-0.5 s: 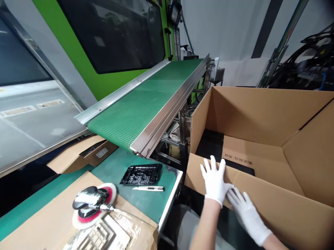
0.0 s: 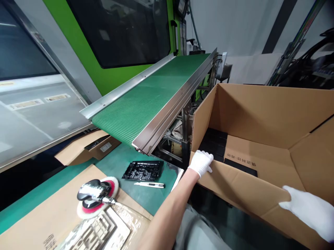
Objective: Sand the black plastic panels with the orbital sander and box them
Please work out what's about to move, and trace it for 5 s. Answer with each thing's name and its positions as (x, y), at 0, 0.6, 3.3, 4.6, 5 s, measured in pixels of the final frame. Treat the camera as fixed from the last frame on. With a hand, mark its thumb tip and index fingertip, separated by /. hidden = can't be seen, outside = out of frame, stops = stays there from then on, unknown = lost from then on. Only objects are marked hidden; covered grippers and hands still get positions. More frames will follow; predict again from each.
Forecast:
large open cardboard box: (269, 154) (264, 158) outside stops
black plastic panel: (143, 170) (143, 170) hidden outside outside
left hand: (211, 173)/(208, 161) (199, 169)/(196, 159) unknown
right hand: (283, 196)/(281, 188) (270, 192)/(265, 182) (216, 132)/(214, 135) outside outside

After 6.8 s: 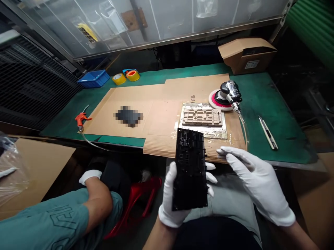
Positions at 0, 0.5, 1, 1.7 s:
black plastic panel: (190, 169) (220, 165) (224, 195) (197, 116)
left hand: (180, 162)/(208, 163) (221, 170)/(194, 146) (232, 199)/(202, 161) (178, 158)/(176, 149)
right hand: (227, 157)/(222, 150) (218, 148)/(211, 143) (215, 163)/(204, 160) (204, 125)/(188, 109)

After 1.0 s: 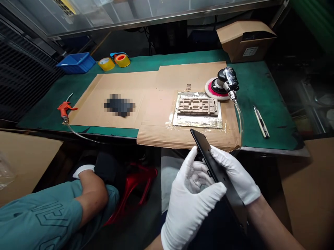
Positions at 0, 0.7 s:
black plastic panel: (218, 179) (192, 105)
left hand: (226, 183)/(197, 148) (172, 146)/(171, 138)
right hand: (209, 150)/(198, 148) (199, 114)/(183, 98)

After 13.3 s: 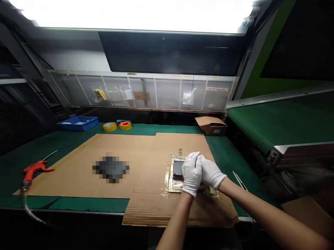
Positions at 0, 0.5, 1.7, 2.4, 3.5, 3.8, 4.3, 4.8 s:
orbital sander with red pad: (197, 172) (183, 175) (187, 170) (201, 169) (191, 167) (196, 168) (211, 156) (217, 153)
left hand: (196, 158)/(198, 154) (150, 177)/(146, 173) (153, 179)/(152, 174) (153, 179)/(153, 174) (154, 177)/(152, 173) (154, 178)/(153, 173) stops
right hand: (193, 167)/(193, 160) (181, 170)/(180, 165) (185, 163)/(186, 161) (197, 164)/(199, 162) (188, 166)/(190, 161) (193, 166)/(196, 159) (205, 154)/(209, 146) (189, 177)/(184, 160)

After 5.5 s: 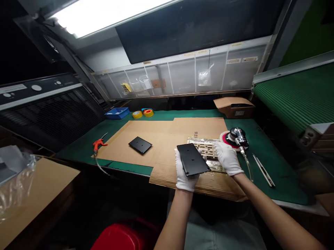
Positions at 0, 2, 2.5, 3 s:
black plastic panel: (193, 159) hidden hidden (170, 126)

